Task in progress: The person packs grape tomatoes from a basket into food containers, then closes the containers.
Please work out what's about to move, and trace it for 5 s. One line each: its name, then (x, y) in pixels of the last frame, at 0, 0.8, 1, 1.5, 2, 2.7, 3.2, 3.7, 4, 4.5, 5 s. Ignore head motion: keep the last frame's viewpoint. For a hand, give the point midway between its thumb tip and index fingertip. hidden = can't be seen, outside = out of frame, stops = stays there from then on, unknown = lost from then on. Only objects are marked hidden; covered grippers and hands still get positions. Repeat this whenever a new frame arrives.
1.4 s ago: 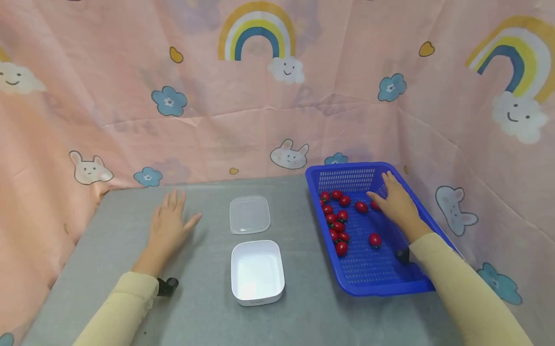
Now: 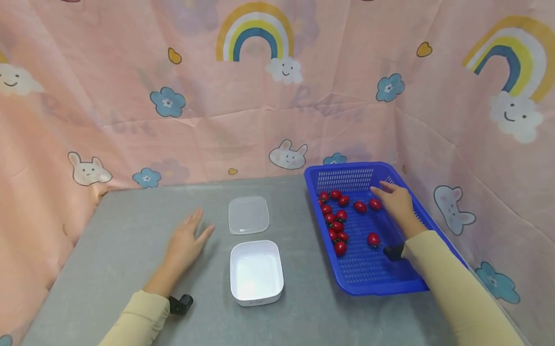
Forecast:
left hand: (216, 217) (227, 223) (228, 224) (237, 227) (243, 232) (246, 236) (246, 239) (248, 240) stops

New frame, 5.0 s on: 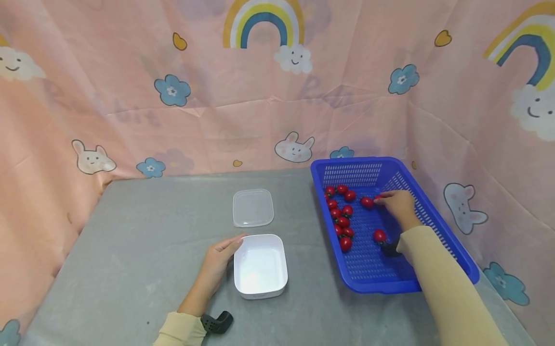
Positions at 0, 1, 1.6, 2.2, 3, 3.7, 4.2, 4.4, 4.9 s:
red grape tomato: (380, 200) (376, 194) (372, 189) (360, 182) (347, 182) (329, 183) (318, 187) (313, 189) (296, 199)
right hand: (385, 198) (383, 190) (378, 186) (369, 177) (355, 177) (337, 178) (326, 182) (320, 184) (305, 194)

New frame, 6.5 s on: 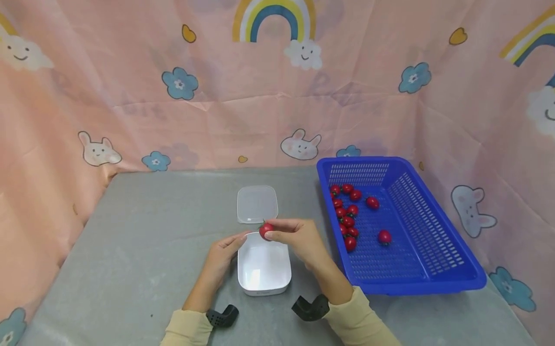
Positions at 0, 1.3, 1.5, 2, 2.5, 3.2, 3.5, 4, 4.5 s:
red grape tomato: (266, 231) (255, 248) (254, 249) (251, 251) stops
right hand: (275, 226) (259, 245) (259, 247) (255, 250) (255, 252) (255, 252) (255, 252) (265, 238) (294, 214)

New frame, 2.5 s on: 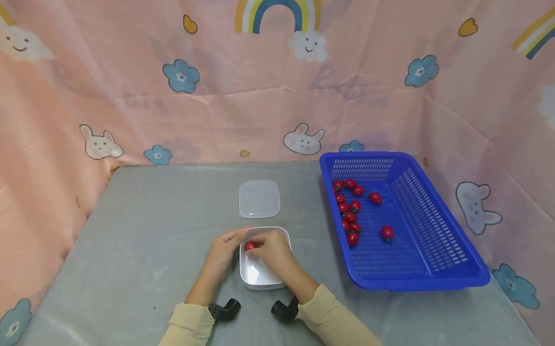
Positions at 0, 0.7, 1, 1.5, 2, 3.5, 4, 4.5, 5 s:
right hand: (257, 247) (257, 248) (257, 247) (267, 234) (297, 211) (374, 176) (382, 183) (387, 188) (382, 193)

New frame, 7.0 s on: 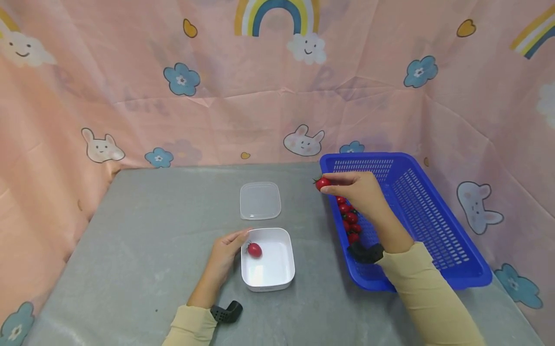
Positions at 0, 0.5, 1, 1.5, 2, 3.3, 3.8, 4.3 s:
red grape tomato: (323, 185) (300, 197) (283, 210) (269, 226) (265, 234) (261, 242) (263, 244) (267, 248)
right hand: (331, 181) (308, 194) (291, 207) (276, 224) (271, 233) (266, 242) (267, 243) (269, 238)

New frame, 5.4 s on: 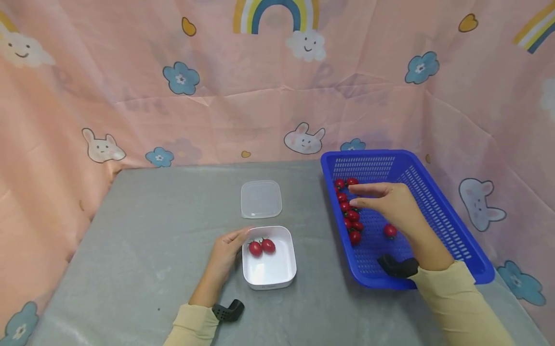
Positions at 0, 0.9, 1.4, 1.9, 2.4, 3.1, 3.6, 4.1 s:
red grape tomato: (390, 231) (390, 231) (390, 231) (390, 231) (388, 229) (383, 208) (367, 199) (342, 205)
right hand: (357, 193) (387, 216) (394, 223) (395, 228) (392, 228) (387, 205) (372, 194) (348, 200)

